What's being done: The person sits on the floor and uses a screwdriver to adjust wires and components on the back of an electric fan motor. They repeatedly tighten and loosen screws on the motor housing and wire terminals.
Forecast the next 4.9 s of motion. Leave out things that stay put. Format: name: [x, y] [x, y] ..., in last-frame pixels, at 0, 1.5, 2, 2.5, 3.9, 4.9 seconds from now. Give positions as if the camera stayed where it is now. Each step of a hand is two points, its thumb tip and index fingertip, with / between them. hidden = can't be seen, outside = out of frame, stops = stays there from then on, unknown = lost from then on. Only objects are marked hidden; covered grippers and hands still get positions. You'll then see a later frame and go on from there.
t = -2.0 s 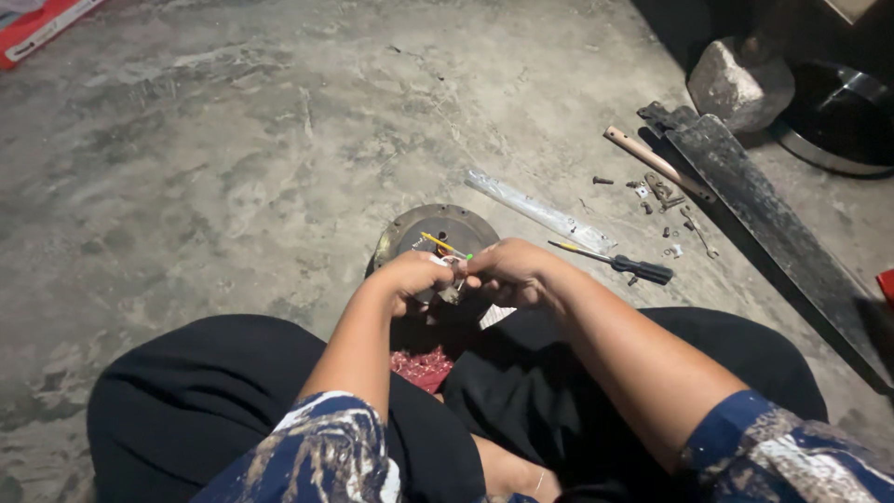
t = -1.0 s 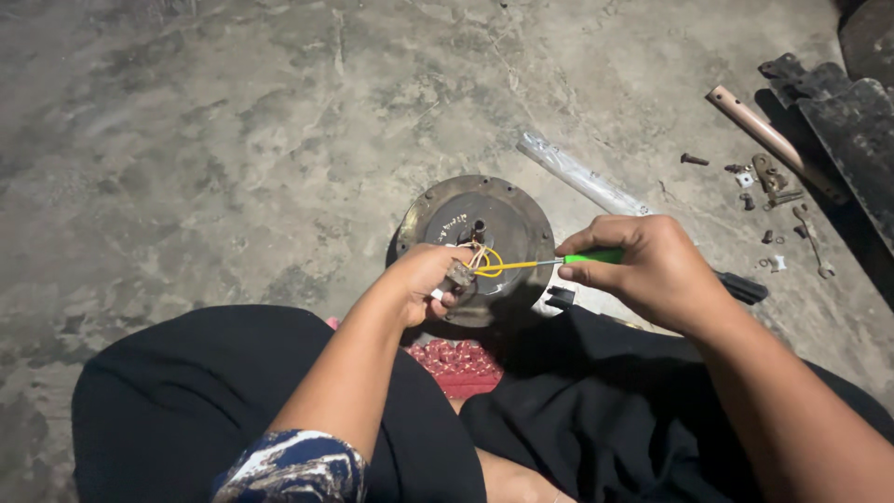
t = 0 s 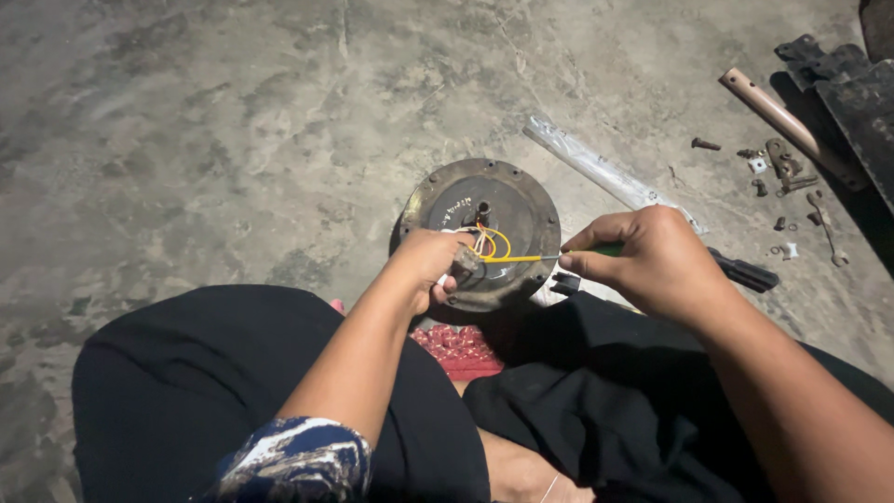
green-handled screwdriver with yellow shaft: [550, 257] [544, 296] [543, 284] [564, 278] [563, 284] [559, 277]
white capacitor with wired terminal block: [455, 258] [438, 242] [443, 242] [467, 257] [458, 245] [465, 251]
left hand: [472, 238]/[473, 251] [455, 235]/[449, 231] [459, 235]/[458, 236] [483, 239]/[481, 244] [477, 237]/[473, 242] [482, 244]/[478, 252]
right hand: [570, 266]/[571, 254] [555, 317]/[556, 302] [550, 293]/[553, 318] [567, 295]/[570, 277] [568, 290]/[571, 294] [558, 281]/[585, 253]

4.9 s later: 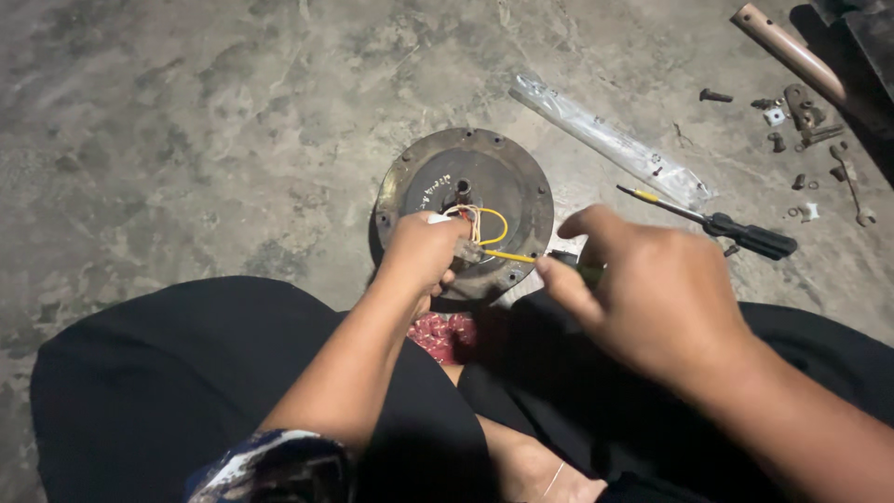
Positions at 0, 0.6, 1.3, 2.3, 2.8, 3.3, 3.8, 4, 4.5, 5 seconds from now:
green-handled screwdriver with yellow shaft: [548, 263] [553, 239] [560, 251] [557, 250] [563, 256] [563, 251] [563, 248] [565, 249] [571, 262] [559, 268]
white capacitor with wired terminal block: [451, 233] [426, 211] [422, 205] [426, 216] [435, 220] [449, 229] [453, 233] [455, 234] [455, 232] [432, 224]
left hand: [468, 225]/[466, 234] [443, 199]/[440, 204] [440, 196]/[436, 198] [450, 205]/[442, 204] [461, 209]/[453, 214] [468, 222]/[467, 230] [472, 223]/[472, 229] [474, 226]/[474, 232] [473, 232]/[469, 239] [456, 215]/[444, 216]
right hand: [546, 267]/[576, 234] [586, 261]/[573, 250] [577, 262]/[594, 238] [577, 268]/[602, 261] [581, 273]/[597, 249] [577, 254]/[605, 240] [570, 252]/[601, 254] [573, 250]/[599, 253] [593, 270]/[611, 262] [571, 273]/[593, 277]

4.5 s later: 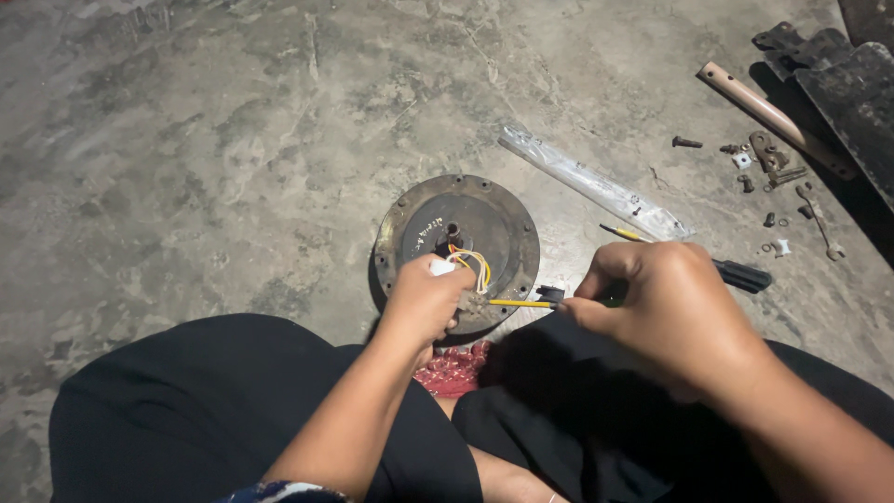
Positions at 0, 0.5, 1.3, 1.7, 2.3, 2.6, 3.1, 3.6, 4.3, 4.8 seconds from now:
green-handled screwdriver with yellow shaft: [559, 306] [548, 312] [535, 309] [537, 312] [527, 321] [534, 323] [544, 319] [551, 286] [538, 288] [537, 311]
white capacitor with wired terminal block: [451, 278] [430, 271] [406, 261] [410, 263] [406, 265] [410, 267] [406, 269] [409, 288] [394, 286] [415, 285]
left hand: [469, 278]/[464, 284] [452, 263]/[441, 263] [428, 251]/[414, 245] [433, 258]/[422, 248] [429, 257]/[425, 254] [431, 258]/[426, 256] [428, 259]/[422, 254] [416, 249]/[421, 261] [405, 259]/[408, 267] [435, 296]/[442, 268]
right hand: [580, 313]/[596, 305] [559, 317]/[580, 319] [553, 326]/[570, 318] [539, 319]/[560, 324] [563, 350]/[548, 326] [580, 357]/[543, 320] [588, 346]/[561, 317] [568, 301]/[563, 284] [557, 299]/[546, 287] [557, 324]/[549, 309]

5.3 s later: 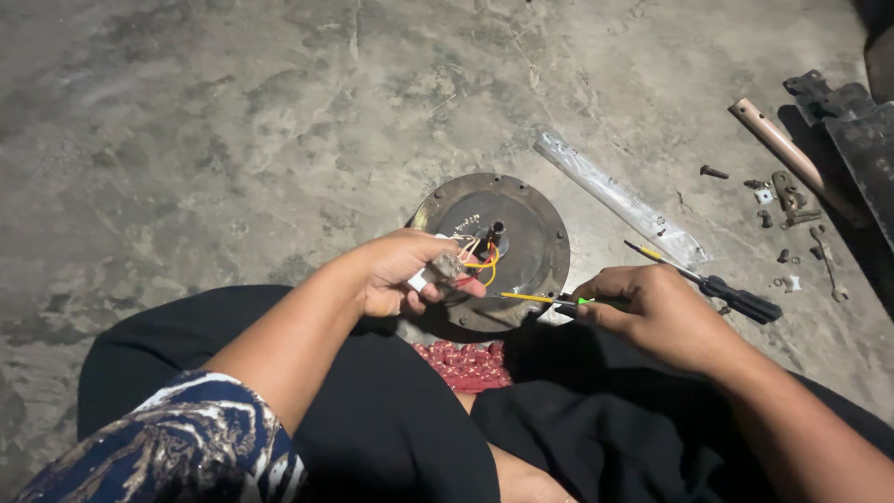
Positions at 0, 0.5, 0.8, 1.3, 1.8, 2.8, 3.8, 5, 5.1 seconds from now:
green-handled screwdriver with yellow shaft: [566, 302] [568, 300] [565, 297] [557, 301] [563, 303] [573, 302] [558, 315] stops
white capacitor with wired terminal block: [434, 265] [429, 266] [421, 262] [441, 258] [450, 260] [455, 265] [451, 270] [450, 283] [451, 284]
left hand: [461, 251]/[475, 269] [451, 245]/[459, 271] [443, 241]/[445, 252] [467, 252]/[461, 249] [472, 256]/[469, 254] [474, 259]/[472, 260] [469, 267]/[467, 277] [464, 287]/[458, 297] [468, 286]/[462, 296]
right hand: [583, 314]/[581, 301] [581, 312]/[579, 307] [587, 307]/[582, 304] [582, 311]/[567, 315] [590, 312]/[581, 306] [602, 311]/[599, 311] [581, 341]/[576, 312] [600, 360]/[573, 321] [598, 358]/[579, 321]

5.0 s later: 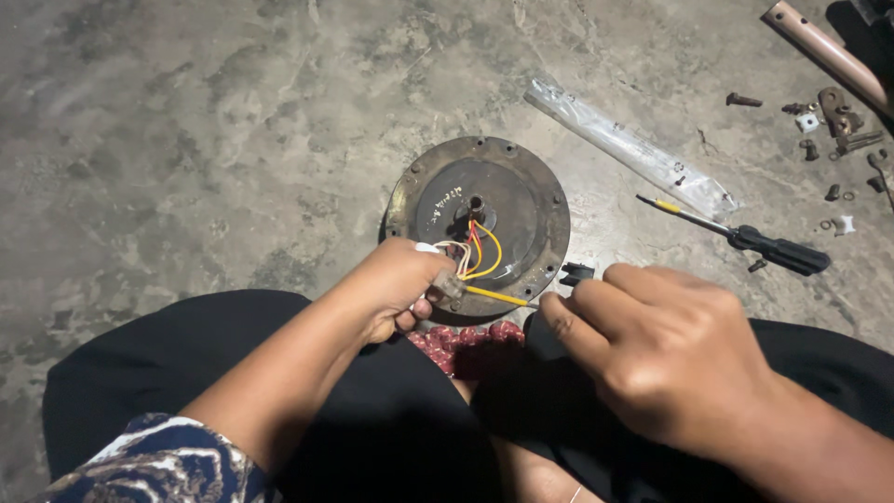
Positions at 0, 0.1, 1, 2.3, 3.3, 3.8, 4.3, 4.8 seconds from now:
green-handled screwdriver with yellow shaft: [534, 305] [533, 304] [540, 297] [553, 293] [545, 295] [531, 291] [520, 294] [527, 295]
white capacitor with wired terminal block: [437, 268] [438, 269] [437, 260] [436, 259] [431, 246] [417, 237] [408, 240] [408, 242]
left hand: [453, 271]/[448, 282] [456, 270]/[451, 280] [454, 260]/[453, 272] [454, 259]/[455, 268] [449, 245]/[448, 261] [434, 236]/[428, 253] [424, 247]/[420, 257] [427, 242]/[420, 259]
right hand: [587, 347]/[553, 306] [583, 345]/[557, 306] [579, 321]/[559, 300] [587, 313]/[594, 311] [551, 312]/[578, 260] [568, 304]/[558, 287] [572, 325]/[527, 286] [559, 320]/[546, 294]

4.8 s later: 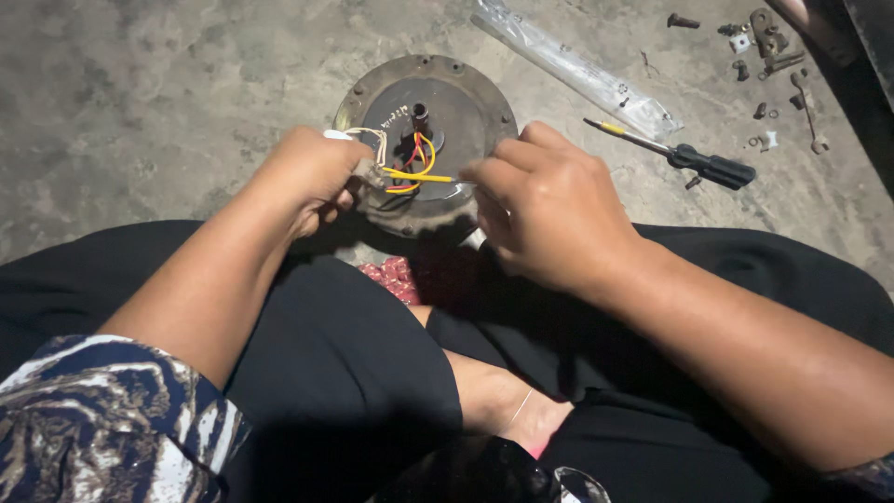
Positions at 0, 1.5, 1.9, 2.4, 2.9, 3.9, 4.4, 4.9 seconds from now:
green-handled screwdriver with yellow shaft: [458, 180] [487, 187] [482, 188] [480, 188] [485, 192] [483, 194] [483, 209] [479, 209]
white capacitor with wired terminal block: [351, 155] [376, 177] [380, 178] [378, 178] [379, 179] [384, 183] stops
left hand: [370, 156]/[364, 173] [397, 170]/[396, 181] [400, 174]/[398, 184] [398, 177]/[396, 184] [397, 177]/[396, 188] [401, 186]/[397, 194] [404, 190]/[397, 199] [407, 189]/[398, 202]
right hand: [488, 204]/[475, 177] [528, 204]/[516, 188] [516, 207]/[506, 192] [515, 207]/[506, 185] [525, 201]/[510, 186] [512, 208]/[499, 185] [510, 224]/[497, 201] [506, 227]/[496, 211]

